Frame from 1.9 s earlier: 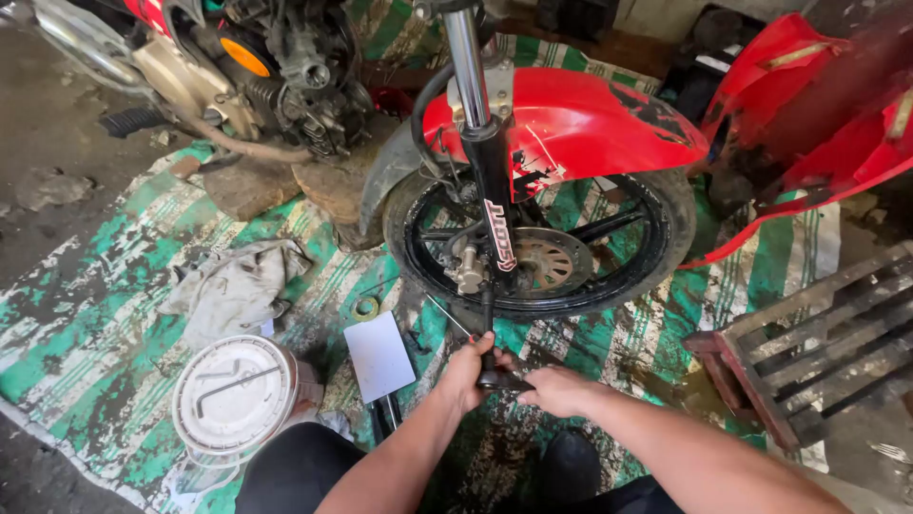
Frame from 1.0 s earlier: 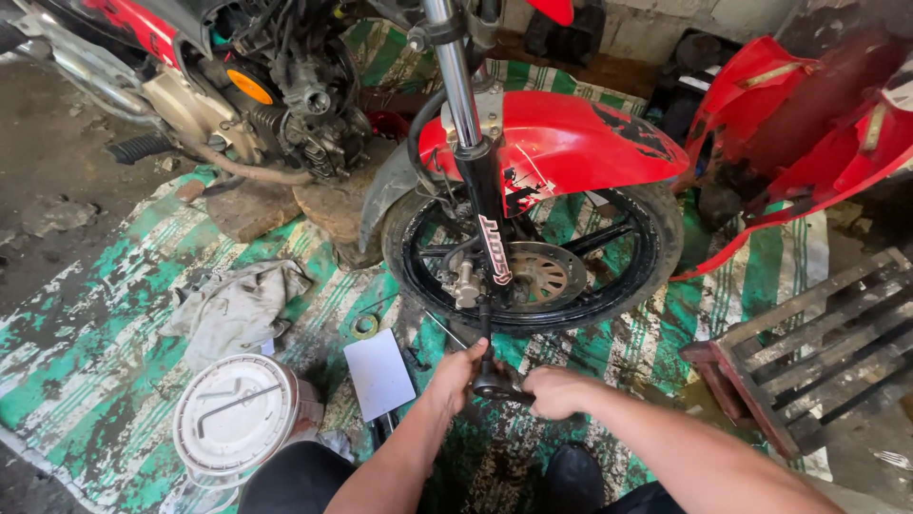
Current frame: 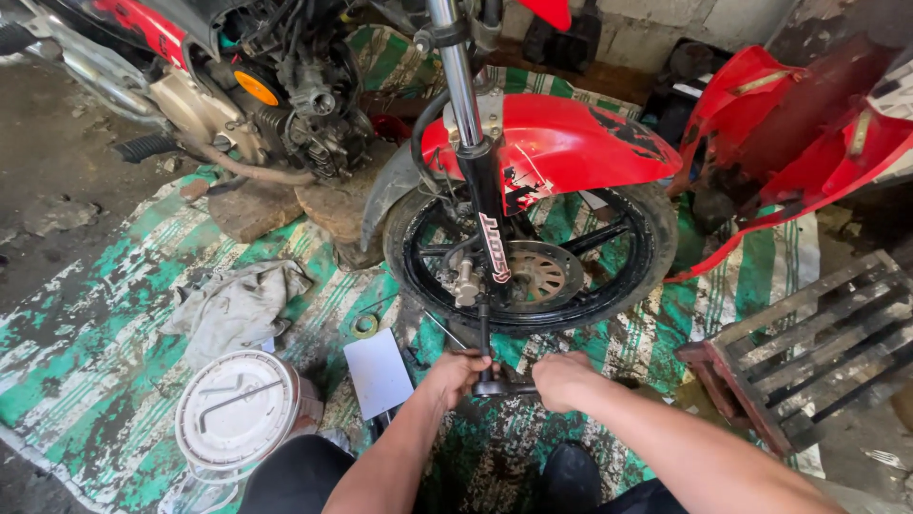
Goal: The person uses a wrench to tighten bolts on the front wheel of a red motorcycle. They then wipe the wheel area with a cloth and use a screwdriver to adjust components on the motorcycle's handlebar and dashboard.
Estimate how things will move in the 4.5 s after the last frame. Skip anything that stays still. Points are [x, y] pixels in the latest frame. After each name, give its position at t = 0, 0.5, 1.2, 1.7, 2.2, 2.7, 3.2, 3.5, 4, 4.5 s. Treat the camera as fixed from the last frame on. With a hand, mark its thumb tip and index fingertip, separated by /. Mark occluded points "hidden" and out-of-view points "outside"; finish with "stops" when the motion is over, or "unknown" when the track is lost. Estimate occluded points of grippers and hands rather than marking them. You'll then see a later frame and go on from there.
black ratchet wrench with socket extension: [516, 388] [517, 391] [516, 391] [508, 389] [516, 385] [518, 394] [520, 399] [522, 400] [520, 408] [523, 412]
left hand: [491, 357]/[492, 353] [485, 347]/[494, 353] [493, 359]/[493, 356] [494, 353]/[491, 350] [483, 343]/[498, 354] [491, 343]/[498, 356] [460, 335]/[504, 354] [487, 344]/[498, 356] [491, 349]/[499, 364] [495, 350]/[501, 366]
right hand: [553, 394]/[552, 390] [568, 398]/[559, 402] [568, 399]/[562, 402] [532, 382]/[541, 395] [538, 396]/[544, 386] [596, 403]/[604, 404] [590, 408]/[594, 410] [582, 416]/[592, 415] [576, 427]/[584, 430] [563, 431]/[571, 434]

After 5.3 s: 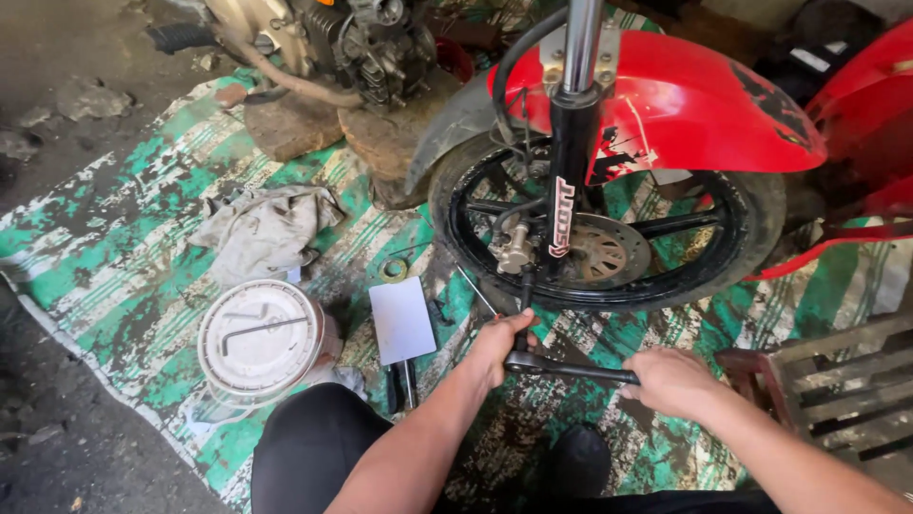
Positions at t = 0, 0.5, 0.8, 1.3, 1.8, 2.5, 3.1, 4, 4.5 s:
black ratchet wrench with socket extension: [553, 367] [547, 377] [540, 385] [536, 390] [549, 352] [542, 361] [540, 377] [536, 366] [532, 372]
left hand: [526, 312]/[536, 323] [516, 304]/[537, 318] [516, 304]/[534, 320] [513, 305]/[529, 322] [514, 300]/[528, 314] [510, 299]/[528, 314] [509, 298]/[521, 320] [508, 300]/[518, 321] [506, 301]/[515, 323]
right hand: [628, 392]/[634, 382] [605, 392]/[607, 397] [595, 395]/[605, 401] [577, 399]/[583, 404] [619, 380]/[623, 370] [603, 384]/[617, 388] [603, 384]/[602, 383] [592, 383]/[591, 387] [583, 389]/[584, 391]

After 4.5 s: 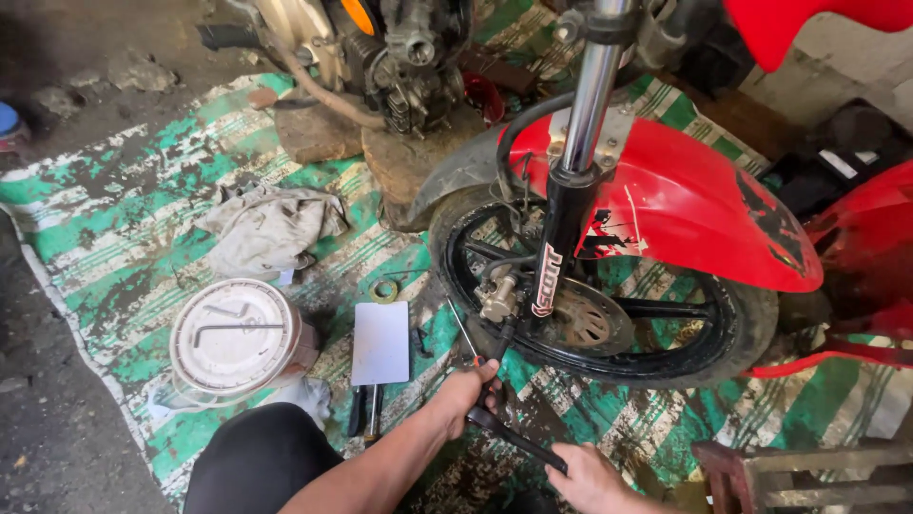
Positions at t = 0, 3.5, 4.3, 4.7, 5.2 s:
black ratchet wrench with socket extension: [509, 434] [232, 340] stops
left hand: [491, 361]/[496, 386] [335, 453]/[337, 441] [363, 278]/[374, 317] [436, 275]/[491, 282] [493, 270]/[474, 259]
right hand: [553, 470]/[554, 472] [411, 137]/[429, 77] [510, 314]/[507, 323] [455, 306]/[443, 275] [533, 287]/[462, 281]

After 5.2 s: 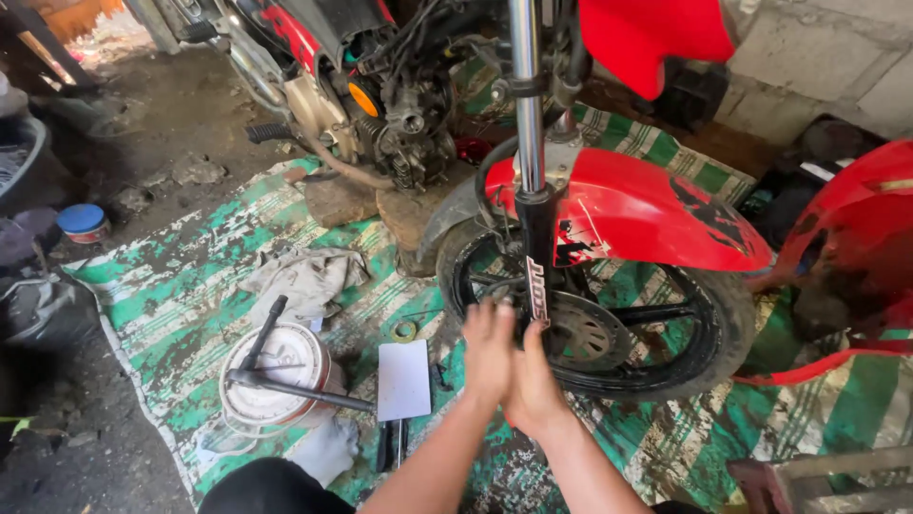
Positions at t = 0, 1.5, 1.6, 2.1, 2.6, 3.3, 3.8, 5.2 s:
left hand: [505, 307]/[489, 299] [496, 304]/[493, 295] [465, 295]/[476, 300] [451, 415]/[446, 378] [459, 447]/[458, 408] [463, 447]/[457, 412] [469, 359]/[464, 350] [466, 386]/[458, 364]
right hand: [541, 319]/[477, 317] [455, 378]/[472, 327] [438, 394]/[457, 362] [490, 463]/[496, 431] [477, 481]/[489, 448] [498, 410]/[529, 366] [476, 436]/[490, 413] [530, 381]/[529, 374]

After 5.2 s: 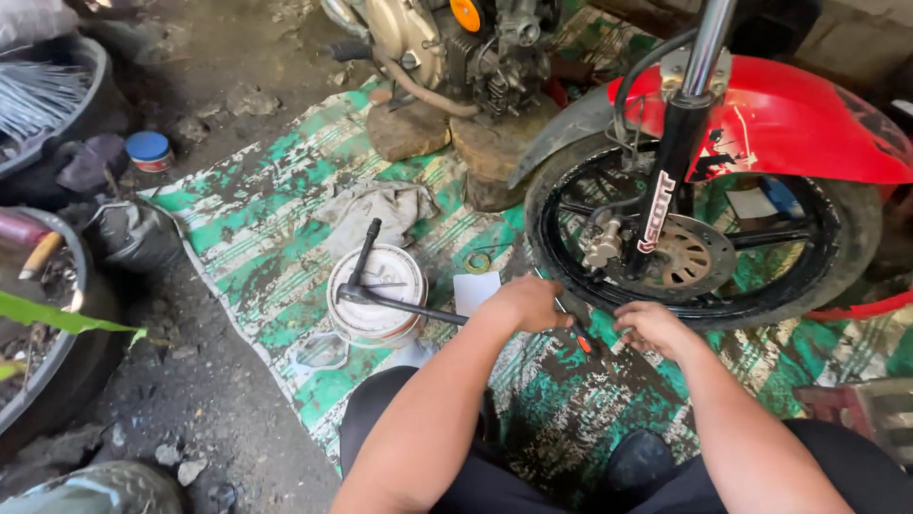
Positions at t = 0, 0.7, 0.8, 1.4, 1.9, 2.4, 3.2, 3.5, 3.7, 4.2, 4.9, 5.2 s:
left hand: [573, 323]/[556, 303] [611, 267]/[598, 250] [637, 256]/[611, 235] [685, 220]/[649, 210] [685, 226]/[645, 221] [647, 216]/[613, 205] [611, 213]/[609, 199] [605, 214]/[605, 199] [599, 213]/[601, 199] stops
right hand: [619, 321]/[614, 315] [619, 290]/[618, 291] [619, 289]/[618, 292] [602, 298]/[607, 301] [628, 321]/[632, 308] [643, 334]/[631, 300] [644, 334]/[634, 302] [645, 335]/[636, 303] [645, 336]/[636, 303] [646, 337]/[637, 305] [637, 337]/[626, 304] [635, 336]/[623, 303]

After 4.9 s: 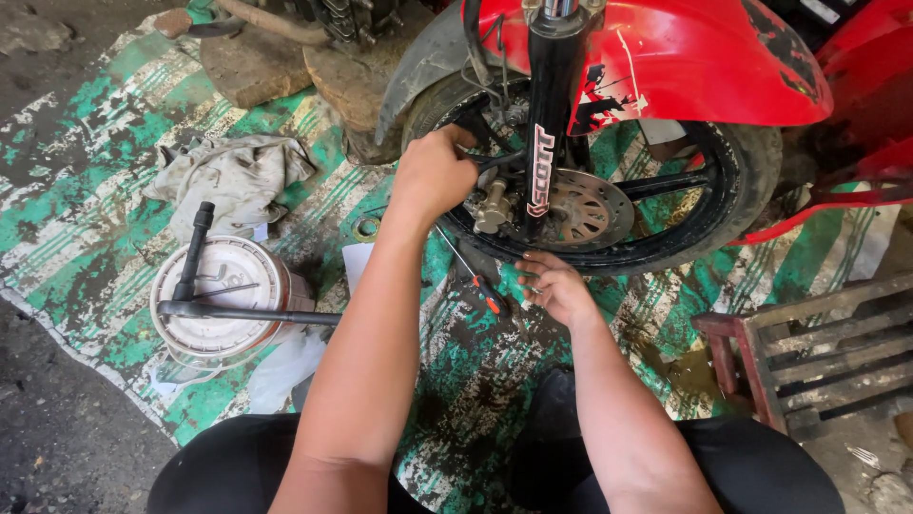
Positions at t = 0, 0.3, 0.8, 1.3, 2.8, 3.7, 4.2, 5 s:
thin screwdriver with orange and black handle: [475, 280] [475, 280] [475, 280] [475, 280] [499, 276] [524, 246] [529, 239] [514, 252]
left hand: [463, 167]/[471, 149] [466, 169]/[472, 149] [467, 168]/[472, 150] [468, 167]/[475, 150] [459, 170]/[467, 153] [533, 191]/[494, 125] [528, 199]/[492, 117] [500, 201]/[457, 103]
right hand: [539, 287]/[526, 253] [536, 286]/[523, 253] [536, 287]/[523, 254] [536, 286]/[524, 254] [512, 280]/[503, 262] [477, 274]/[470, 270] stops

